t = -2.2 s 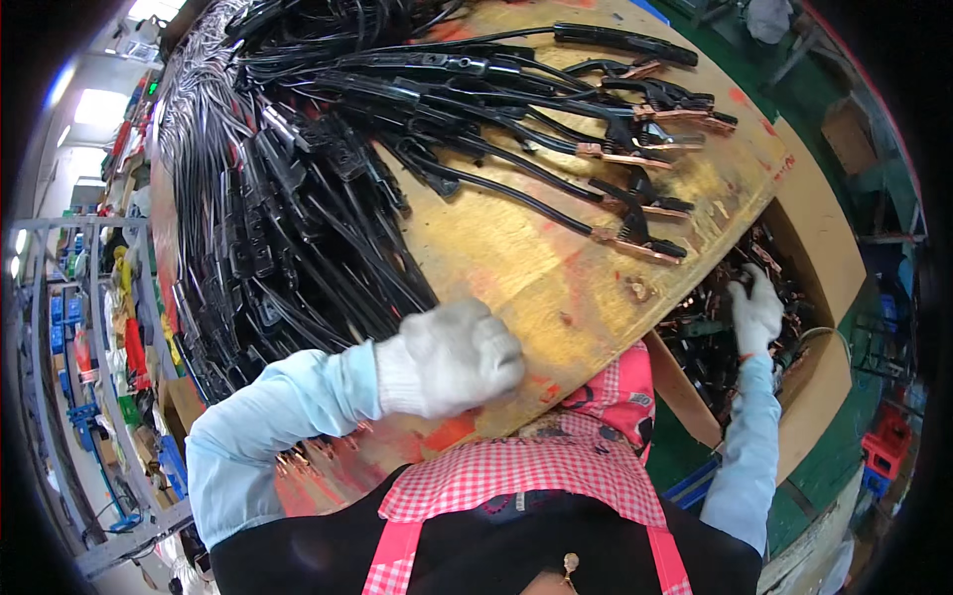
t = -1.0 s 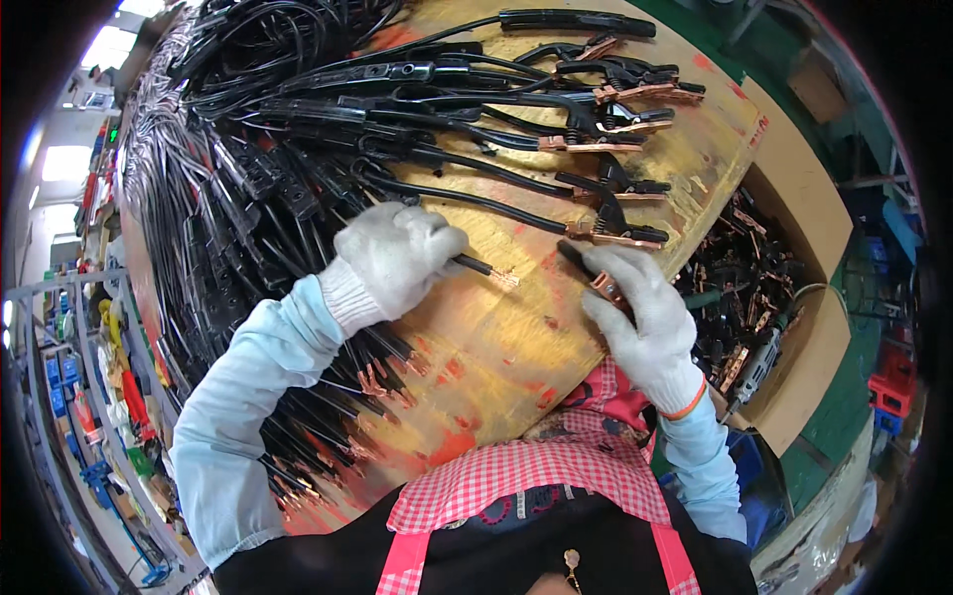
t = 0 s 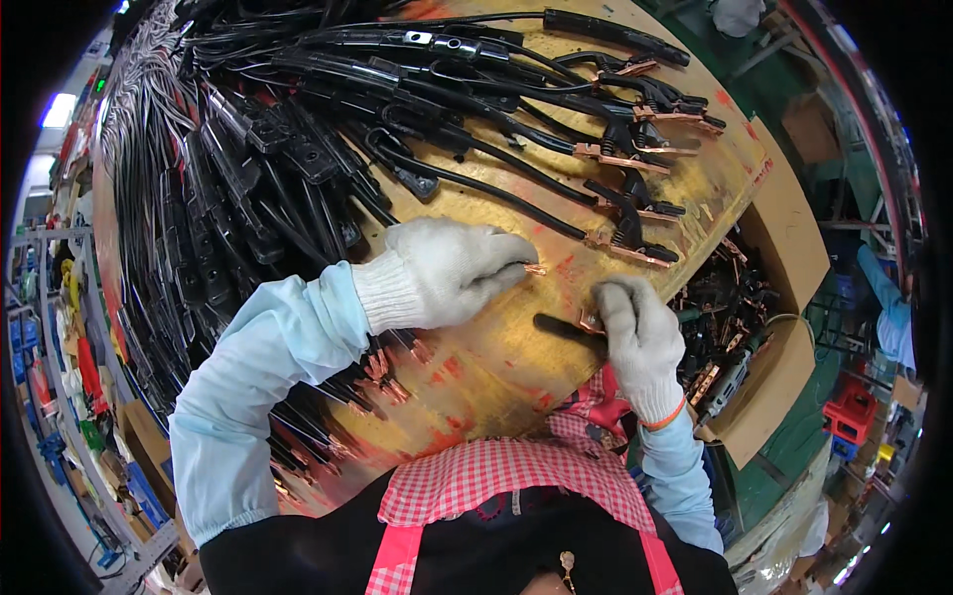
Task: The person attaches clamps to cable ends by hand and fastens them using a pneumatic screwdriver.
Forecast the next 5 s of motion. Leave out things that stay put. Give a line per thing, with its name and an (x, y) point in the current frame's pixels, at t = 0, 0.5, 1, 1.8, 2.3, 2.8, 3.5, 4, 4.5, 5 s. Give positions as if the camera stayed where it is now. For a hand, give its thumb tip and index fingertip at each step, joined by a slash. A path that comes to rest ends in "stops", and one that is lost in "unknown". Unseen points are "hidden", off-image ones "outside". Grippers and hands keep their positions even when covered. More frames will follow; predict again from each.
silver pneumatic screwdriver: (727, 382) (727, 382) (727, 382) (727, 382) hidden hidden (744, 355) (791, 266) (744, 262) (720, 287)
copper clamp with black grips: (581, 326) (554, 284) (541, 290) (530, 283) hidden hidden (553, 276) (557, 261) (549, 271) (559, 276)
black cable with copper terminal: (491, 260) (494, 262) (485, 276) (474, 276) (487, 254) (502, 229) (481, 260) (485, 252) (483, 265) (493, 268)
left hand: (510, 275)/(518, 260) (510, 275)/(512, 264) (499, 292)/(498, 291) (472, 290)/(466, 274) (514, 279)/(515, 272) (547, 271)/(533, 232) (520, 297)/(526, 231) (516, 278)/(510, 244) (516, 289)/(503, 263) (522, 290)/(512, 268)
right hand: (591, 305)/(603, 287) (533, 293)/(545, 255) (526, 299)/(524, 275) (508, 295)/(514, 266) (532, 268)/(523, 252) (571, 240)/(574, 195) (725, 355)/(724, 360) (751, 244)/(760, 204) (697, 244)/(696, 164) (667, 282)/(674, 183)

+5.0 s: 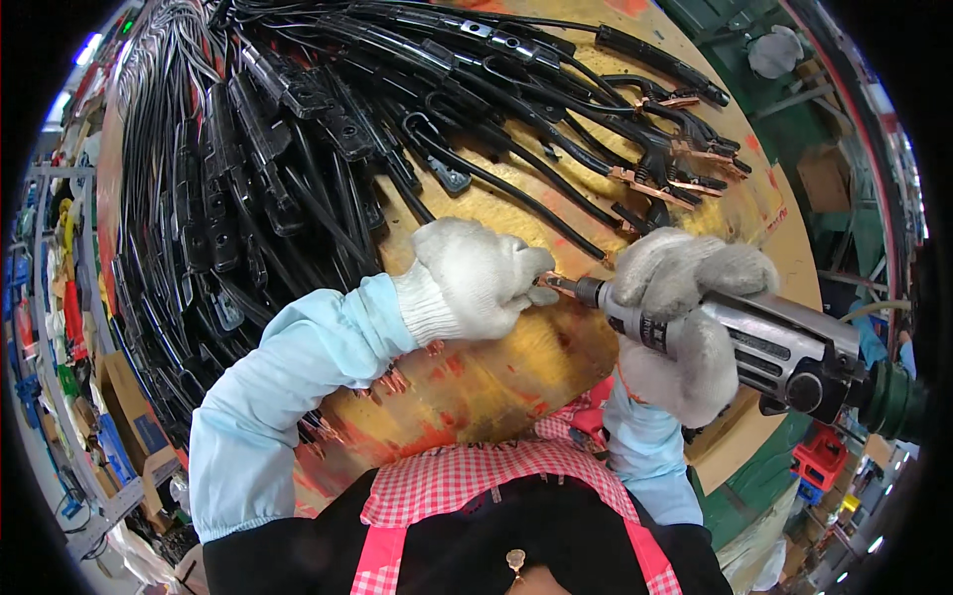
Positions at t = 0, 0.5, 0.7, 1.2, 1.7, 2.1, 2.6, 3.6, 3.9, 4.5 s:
silver pneumatic screwdriver: (744, 342) (737, 363) (748, 344) (741, 355) hidden hidden hidden hidden hidden (713, 384)
copper clamp with black grips: (572, 290) (570, 289) (570, 281) (648, 218) (636, 208) stops
black cable with copper terminal: (506, 271) (505, 268) (500, 255) (576, 210) (556, 202) stops
black cable with copper terminal: hidden hidden hidden hidden hidden hidden hidden hidden (449, 260) (463, 234)
left hand: (533, 298)/(526, 274) (528, 292)/(528, 269) (532, 280)/(525, 259) (612, 221)/(609, 197) (547, 342)/(567, 305) (452, 308)/(428, 259) (463, 285)/(433, 247) (500, 252)/(495, 237) (416, 299)/(413, 280) (449, 234)/(448, 229)
right hand: (695, 326)/(720, 237) (680, 345)/(707, 262) (660, 296)/(704, 253) (723, 352)/(722, 350) (618, 270)/(628, 236) (446, 173)/(458, 123) (480, 158)/(481, 129) (590, 283)/(593, 275) (697, 350)/(699, 337) (685, 308)/(696, 302)

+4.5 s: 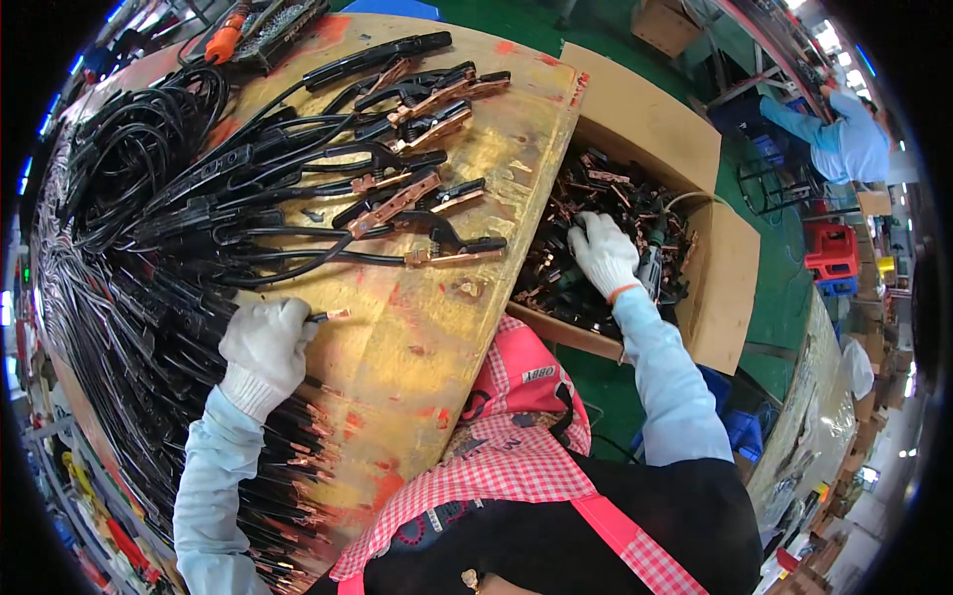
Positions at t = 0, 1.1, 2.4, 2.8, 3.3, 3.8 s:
copper clamp with black grips: hidden (623, 244) (402, 324) (399, 332) (391, 338) (381, 327)
black cable with copper terminal: (308, 318) (344, 316) (357, 333) (352, 342) (351, 346) (346, 340)
left hand: (299, 325)/(295, 322) (358, 325)/(363, 304) (363, 344)/(365, 334) (360, 349)/(366, 357) (357, 345)/(361, 358) (328, 367)/(330, 359)
right hand: (574, 230)/(582, 217) (634, 233)/(627, 216) (394, 341)/(397, 317) (397, 338)/(389, 321) (376, 355)/(373, 331) (370, 344)/(371, 325)

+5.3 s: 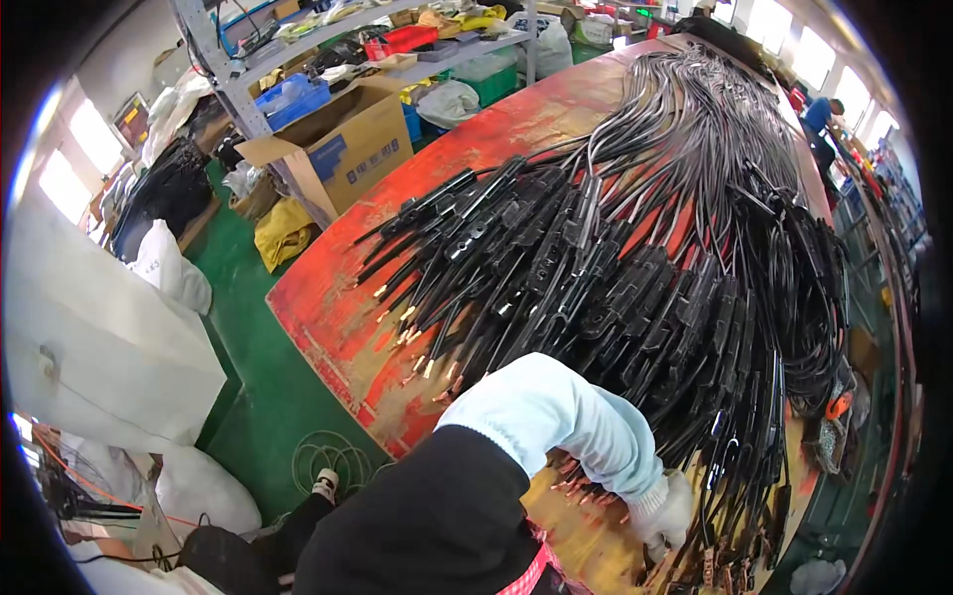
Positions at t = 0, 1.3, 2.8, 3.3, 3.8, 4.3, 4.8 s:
left hand: (650, 559)/(656, 541) (662, 560)/(663, 543) (659, 561)/(658, 544) (659, 557)/(658, 539) (655, 542)/(656, 530) (642, 541)/(658, 527) (642, 540)/(652, 528)
right hand: (664, 569)/(684, 570) (628, 466)/(639, 461) (647, 485)/(649, 481) (669, 518)/(668, 513) outside outside outside

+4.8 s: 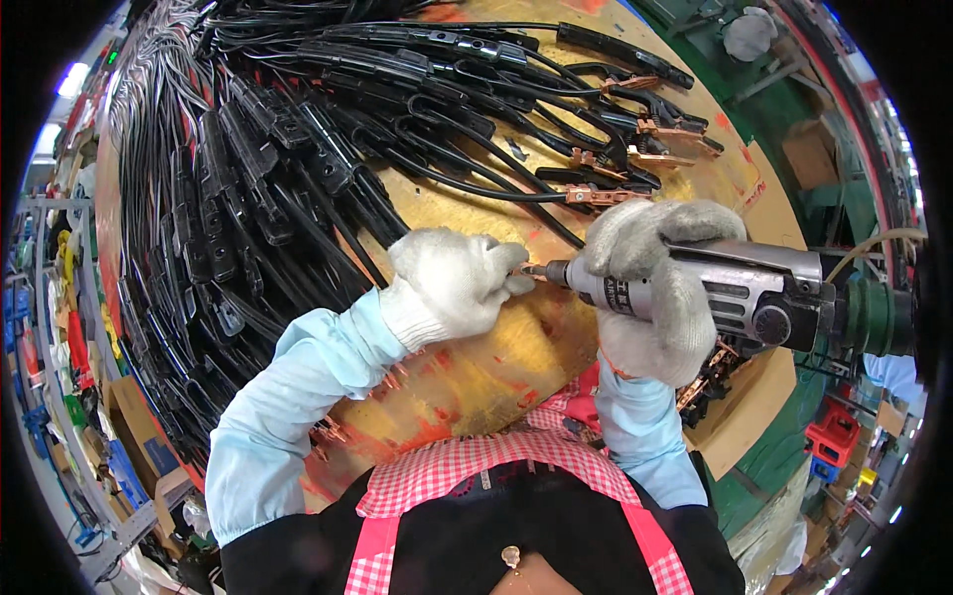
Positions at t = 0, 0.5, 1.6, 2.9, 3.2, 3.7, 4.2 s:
silver pneumatic screwdriver: (730, 297) (706, 316) (709, 370) stops
copper clamp with black grips: (551, 278) (551, 284) (653, 207) (625, 190) stops
black cable with copper terminal: (491, 268) (493, 266) (555, 168) stops
left hand: (515, 288)/(507, 264) (516, 284)/(505, 265) (586, 224)/(604, 164) (475, 280)/(485, 267) (472, 286)/(472, 285) (468, 289)/(461, 288) (464, 286)/(462, 283)
right hand: (649, 278)/(684, 207) (653, 275)/(688, 229) (676, 293)/(701, 289) (501, 293)/(516, 263) (497, 303)/(502, 270) (488, 299)/(491, 270) (481, 297)/(492, 270)

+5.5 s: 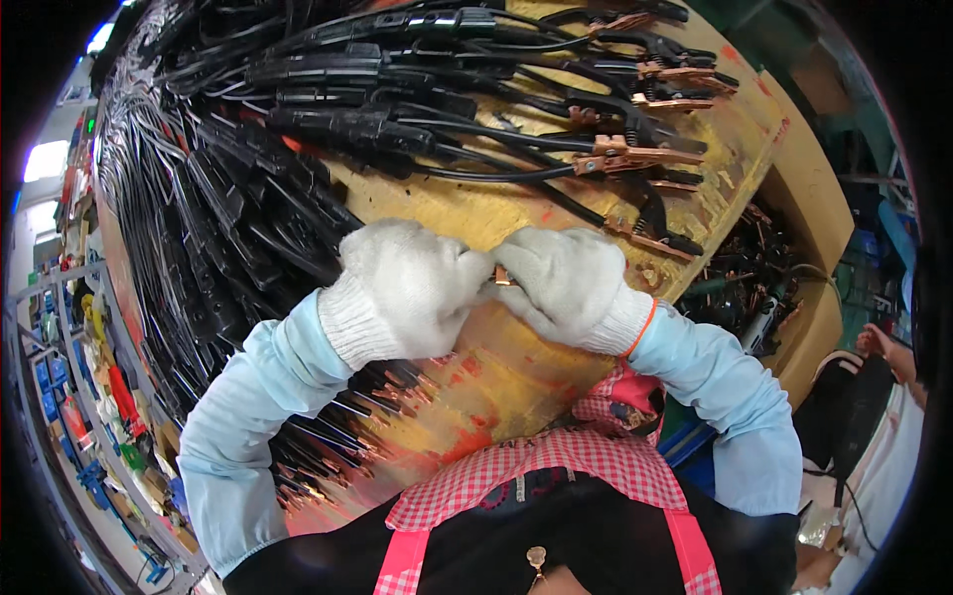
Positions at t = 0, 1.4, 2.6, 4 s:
silver pneumatic screwdriver: (759, 324) (754, 249) (762, 268) hidden
copper clamp with black grips: (518, 278) (565, 244) (562, 238) (635, 119)
black cable with copper terminal: (468, 271) (481, 253) (477, 246) hidden
left hand: (460, 292)/(454, 279) (511, 276)/(498, 249) (501, 262)/(497, 246) (543, 320)/(531, 311)
right hand: (496, 294)/(504, 262) (749, 214)/(673, 206) (715, 240)/(676, 149) (660, 194)/(666, 186)

